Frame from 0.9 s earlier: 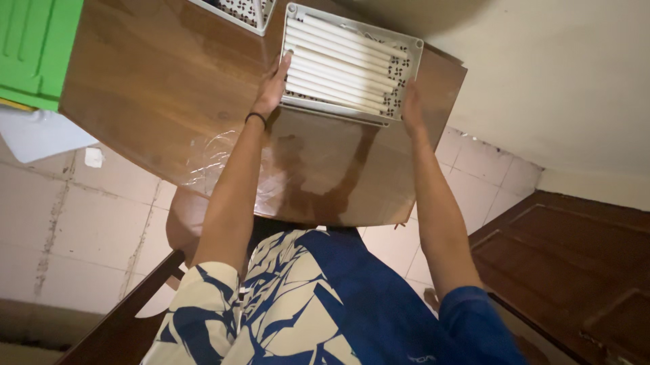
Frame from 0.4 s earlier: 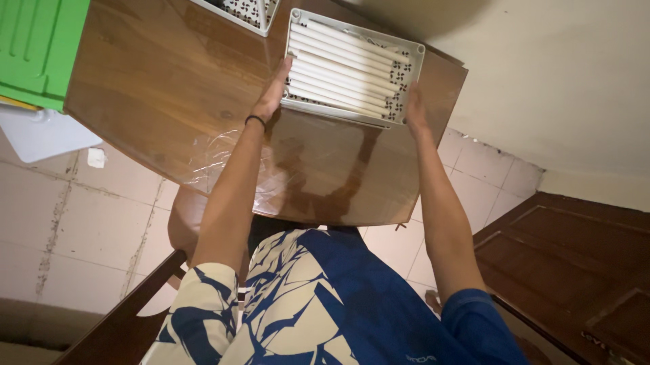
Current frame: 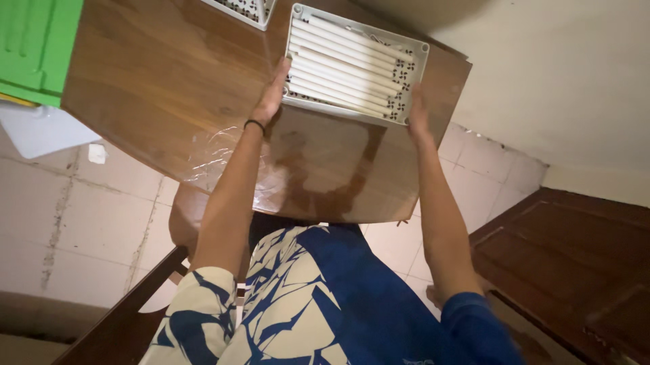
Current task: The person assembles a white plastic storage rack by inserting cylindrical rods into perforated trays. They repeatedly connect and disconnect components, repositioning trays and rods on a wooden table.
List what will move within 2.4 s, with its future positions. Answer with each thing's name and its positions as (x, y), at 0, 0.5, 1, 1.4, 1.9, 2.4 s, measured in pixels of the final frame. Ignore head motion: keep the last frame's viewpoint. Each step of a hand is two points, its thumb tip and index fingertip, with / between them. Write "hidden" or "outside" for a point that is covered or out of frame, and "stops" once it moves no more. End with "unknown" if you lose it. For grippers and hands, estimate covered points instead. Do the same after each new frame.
white perforated tray holding rods: (353, 65) (340, 114) (349, 124) (361, 117) (359, 75) (363, 38)
left hand: (288, 62)/(286, 56) (274, 121)/(280, 114) (273, 126)/(277, 118) (287, 111)/(296, 111) (279, 86)/(294, 91) (284, 52)/(294, 58)
right hand: (419, 80)/(407, 79) (403, 130)/(392, 128) (398, 158)/(393, 156) (369, 175)/(379, 166) (371, 146)/(374, 134) (364, 104)/(376, 85)

